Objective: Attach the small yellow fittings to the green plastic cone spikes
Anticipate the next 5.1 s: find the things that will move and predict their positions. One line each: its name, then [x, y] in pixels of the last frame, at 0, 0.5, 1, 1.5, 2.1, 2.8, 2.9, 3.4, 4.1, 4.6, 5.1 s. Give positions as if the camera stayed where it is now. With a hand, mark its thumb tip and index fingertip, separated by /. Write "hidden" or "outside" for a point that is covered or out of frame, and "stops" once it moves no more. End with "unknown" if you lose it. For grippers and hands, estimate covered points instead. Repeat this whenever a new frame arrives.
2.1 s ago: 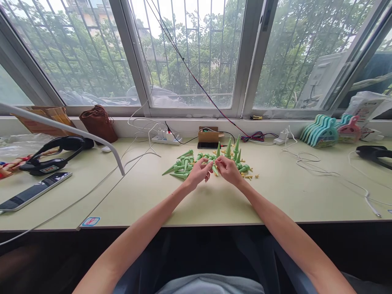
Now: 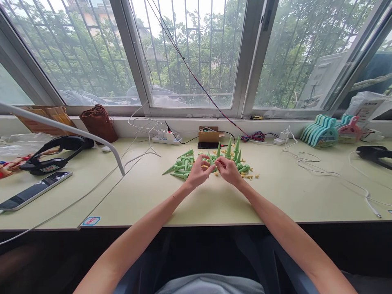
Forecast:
left hand: [217, 165]/[210, 160] [216, 167]/[212, 159] [214, 169]/[214, 161] [209, 157]/[208, 161] [216, 162]/[212, 162] [217, 166]/[213, 161] [215, 162]/[212, 158] [210, 158]/[209, 164] [215, 163]/[211, 160] [216, 165]/[211, 156] [210, 158]/[210, 164]

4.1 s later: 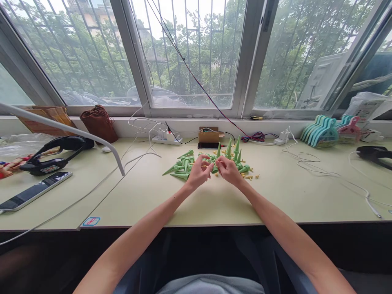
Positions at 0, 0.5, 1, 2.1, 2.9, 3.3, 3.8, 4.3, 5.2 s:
left hand: [215, 164]/[211, 160] [216, 165]/[211, 156] [210, 158]/[210, 164] [214, 160]/[211, 163] [216, 164]/[210, 161] [215, 168]/[214, 164] [210, 157]/[209, 160] [212, 159]/[211, 164] [215, 169]/[212, 155]

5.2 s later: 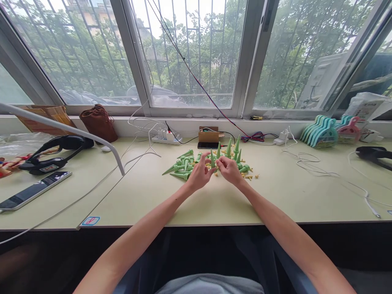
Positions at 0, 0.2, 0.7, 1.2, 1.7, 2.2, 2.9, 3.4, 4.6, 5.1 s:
left hand: [214, 169]/[212, 155] [214, 169]/[213, 158] [214, 162]/[217, 163] [214, 161]/[212, 167] [218, 167]/[212, 164] [216, 170]/[215, 166] [209, 156]/[209, 161] [213, 159]/[211, 163] [214, 168]/[213, 159] [212, 160]/[208, 160]

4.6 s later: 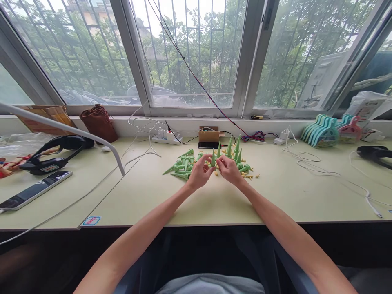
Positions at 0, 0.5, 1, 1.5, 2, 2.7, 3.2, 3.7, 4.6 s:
green plastic cone spike assembly: [213, 161] [215, 161] [214, 164] [217, 169] [215, 164] [213, 163] [215, 166] [214, 161] [215, 163]
left hand: [215, 167]/[213, 158] [212, 159]/[208, 160] [215, 160]/[212, 165] [219, 169]/[213, 167] [217, 166]/[214, 159] [212, 158]/[211, 164] [215, 161]/[211, 160] [216, 169]/[214, 157] [215, 160]/[213, 163]

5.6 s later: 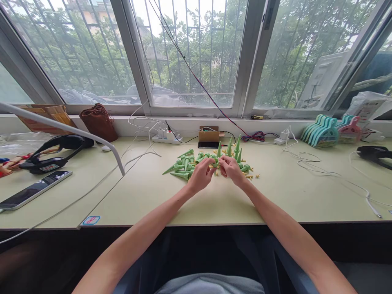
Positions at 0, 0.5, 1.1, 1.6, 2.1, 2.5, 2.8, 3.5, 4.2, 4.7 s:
left hand: [216, 168]/[216, 166] [212, 161]/[211, 159] [216, 162]/[214, 169] [216, 166]/[213, 169] [215, 167]/[216, 167] [212, 164]/[214, 163] [212, 163]/[215, 159] [214, 164]/[213, 160] [217, 165]/[214, 168] [216, 165]/[212, 169]

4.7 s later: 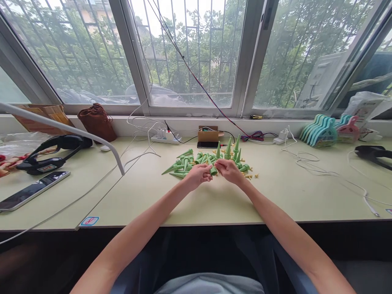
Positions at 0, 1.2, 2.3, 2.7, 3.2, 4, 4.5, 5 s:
green plastic cone spike assembly: [214, 169] [215, 163] [215, 169] [214, 166] [213, 161] [214, 167] [212, 161] [214, 163]
left hand: [215, 165]/[211, 169] [213, 167]/[215, 167] [217, 167]/[212, 164] [216, 169]/[216, 167] [209, 156]/[210, 171] [214, 163]/[214, 170] [216, 167]/[214, 171] [214, 168]/[214, 169]

